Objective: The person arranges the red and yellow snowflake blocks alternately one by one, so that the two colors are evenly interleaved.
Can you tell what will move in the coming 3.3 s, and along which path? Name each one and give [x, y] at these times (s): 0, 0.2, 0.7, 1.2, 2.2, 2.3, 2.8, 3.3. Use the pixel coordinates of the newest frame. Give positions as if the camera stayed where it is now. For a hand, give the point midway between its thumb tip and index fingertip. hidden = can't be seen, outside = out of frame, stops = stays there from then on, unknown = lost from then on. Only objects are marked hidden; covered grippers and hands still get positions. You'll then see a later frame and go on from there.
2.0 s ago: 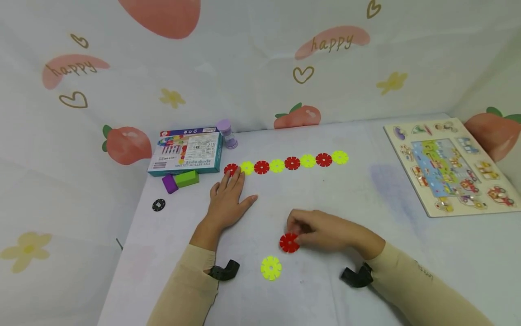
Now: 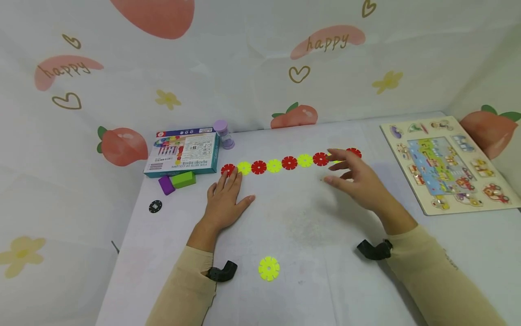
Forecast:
yellow snowflake block: [269, 268] [269, 268] [267, 266] [276, 243] [373, 154] [373, 154] [368, 152] [368, 152]
right hand: [324, 166] [287, 202] [265, 269] [275, 239] [372, 158] [368, 160] [363, 161] [362, 161]

